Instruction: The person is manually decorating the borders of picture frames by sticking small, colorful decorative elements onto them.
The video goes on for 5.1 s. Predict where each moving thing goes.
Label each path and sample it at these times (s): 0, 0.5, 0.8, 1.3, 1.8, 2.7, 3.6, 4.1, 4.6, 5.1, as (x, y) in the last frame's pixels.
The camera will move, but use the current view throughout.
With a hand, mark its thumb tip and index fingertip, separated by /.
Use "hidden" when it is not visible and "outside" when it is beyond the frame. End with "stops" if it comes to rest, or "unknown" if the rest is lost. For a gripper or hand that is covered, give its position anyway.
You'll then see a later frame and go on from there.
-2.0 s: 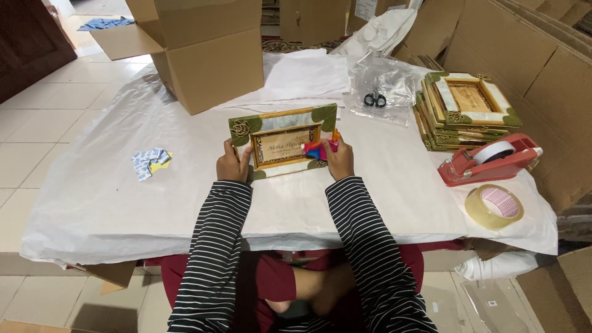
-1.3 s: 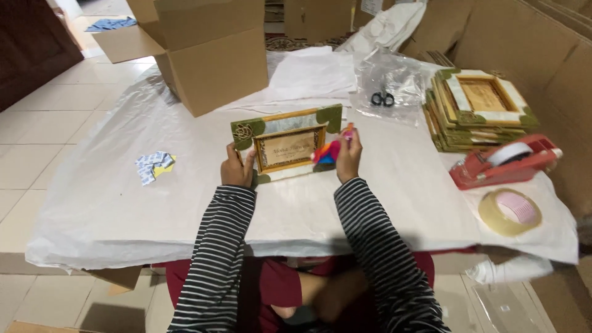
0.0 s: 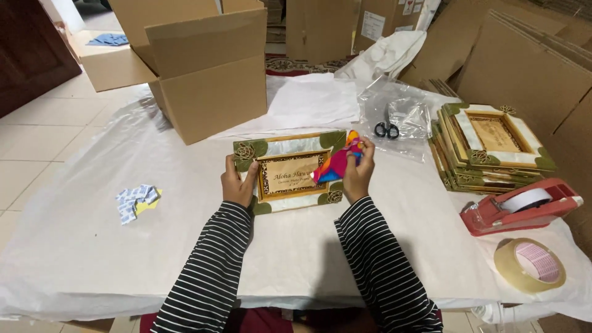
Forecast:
green and white picture frame: (291, 173) (289, 172) (286, 172) (281, 165) stops
colorful floral cloth: (339, 161) (353, 158) (331, 169) (317, 170) (317, 172) (318, 166) (317, 159) (317, 165) (370, 150) (329, 164)
left hand: (255, 159)/(246, 156) (251, 160)/(243, 155) (247, 159)/(242, 155) (241, 159)/(237, 156) (241, 159)/(239, 157) (243, 159)/(238, 155) (237, 157)/(234, 154) (237, 158)/(236, 155) (242, 155)/(237, 153) (240, 154)/(237, 151)
right hand: (349, 156)/(357, 139) (356, 151)/(363, 139) (327, 162)/(338, 148) (312, 160)/(323, 166) (314, 163)/(324, 167) (323, 156)/(331, 171) (329, 150)/(331, 170) (325, 156)/(329, 170) (380, 140)/(375, 149) (321, 156)/(323, 157)

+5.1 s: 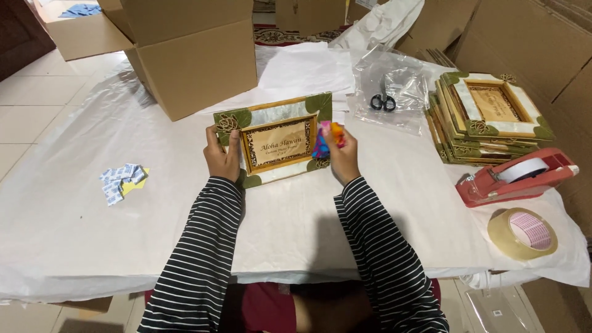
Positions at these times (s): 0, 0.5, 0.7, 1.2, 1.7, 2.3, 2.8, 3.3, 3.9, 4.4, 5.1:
colorful floral cloth: (327, 139) (327, 138) (322, 143) (323, 142) (322, 149) (325, 140) (327, 142) (326, 151) (327, 153) (343, 131) (324, 131)
right hand: (319, 131)/(320, 132) (309, 138)/(320, 132) (304, 140)/(311, 150) (310, 135)/(320, 148) (305, 145)/(314, 146) (312, 130)/(316, 140) (311, 135)/(319, 137) (311, 146)/(315, 146) (315, 144)/(327, 136) (344, 120)/(354, 117) (316, 132)/(331, 120)

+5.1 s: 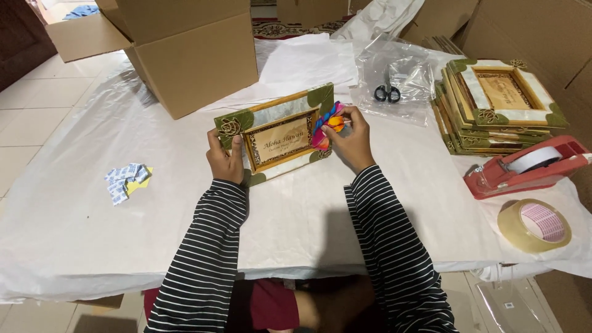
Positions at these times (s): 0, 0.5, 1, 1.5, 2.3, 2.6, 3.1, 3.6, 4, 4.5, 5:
colorful floral cloth: (328, 126) (333, 137) (339, 130) (341, 138) (337, 136) (335, 132) (337, 133) (341, 133) (336, 141) (343, 137) (334, 143)
right hand: (320, 127)/(335, 114) (314, 145)/(322, 128) (326, 129)/(328, 125) (324, 145)/(329, 136) (321, 142)/(326, 133) (317, 130)/(321, 126) (318, 133)/(321, 126) (326, 132)/(327, 130) (316, 144)/(324, 136) (325, 138)/(328, 138) (316, 153)/(319, 135)

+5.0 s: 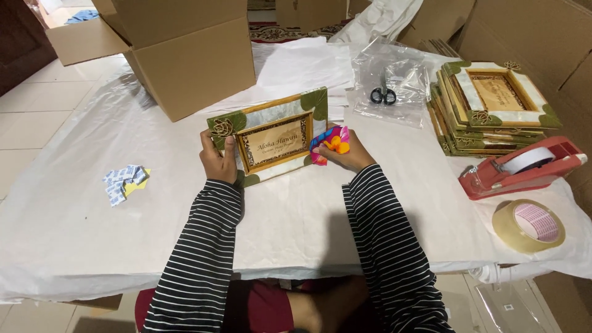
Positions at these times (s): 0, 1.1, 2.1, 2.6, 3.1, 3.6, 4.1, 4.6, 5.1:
colorful floral cloth: (329, 142) (335, 135) (332, 134) (335, 130) (332, 128) (337, 128) (341, 128) (355, 123) (339, 126)
right hand: (311, 152)/(315, 135) (312, 134)/(319, 130) (312, 129)/(316, 127) (318, 123)/(319, 126) (313, 121)/(321, 125) (319, 121)/(320, 125) (325, 120)/(331, 120) (350, 131)/(354, 116) (352, 116)/(333, 120)

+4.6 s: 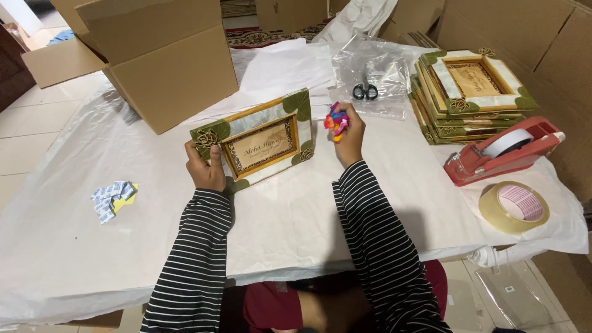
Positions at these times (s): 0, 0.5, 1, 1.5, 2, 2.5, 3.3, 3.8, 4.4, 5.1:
colorful floral cloth: (337, 122) (320, 126) (315, 138) (305, 140) (307, 136) (315, 136) (307, 139) (311, 151) (311, 152) (313, 155)
right hand: (333, 130)/(335, 115) (331, 116)/(315, 121) (308, 124)/(313, 114) (299, 128)/(299, 124) (300, 125)/(307, 122) (307, 124)/(313, 122) (300, 136)/(301, 126) (307, 130)/(302, 126) (307, 129)/(302, 127) (305, 134)/(302, 131)

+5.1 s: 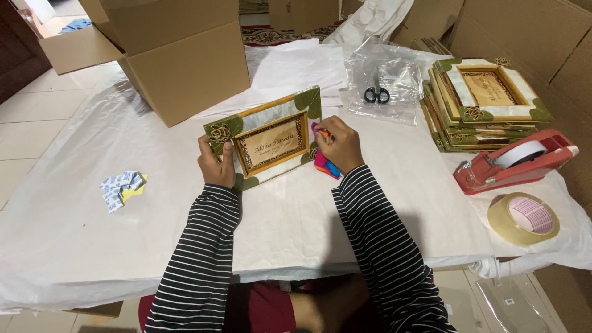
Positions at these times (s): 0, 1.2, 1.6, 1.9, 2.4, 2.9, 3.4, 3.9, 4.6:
colorful floral cloth: (325, 155) (327, 159) (325, 165) (325, 162) (324, 168) (324, 162) (323, 160) (320, 157) (317, 156)
right hand: (318, 134)/(315, 130) (322, 136)/(320, 132) (313, 146)/(313, 143) (318, 140)/(318, 137) (313, 152)/(313, 148) (320, 138)/(320, 135) (319, 136)/(319, 131) (314, 134)/(313, 131) (311, 131)/(309, 129)

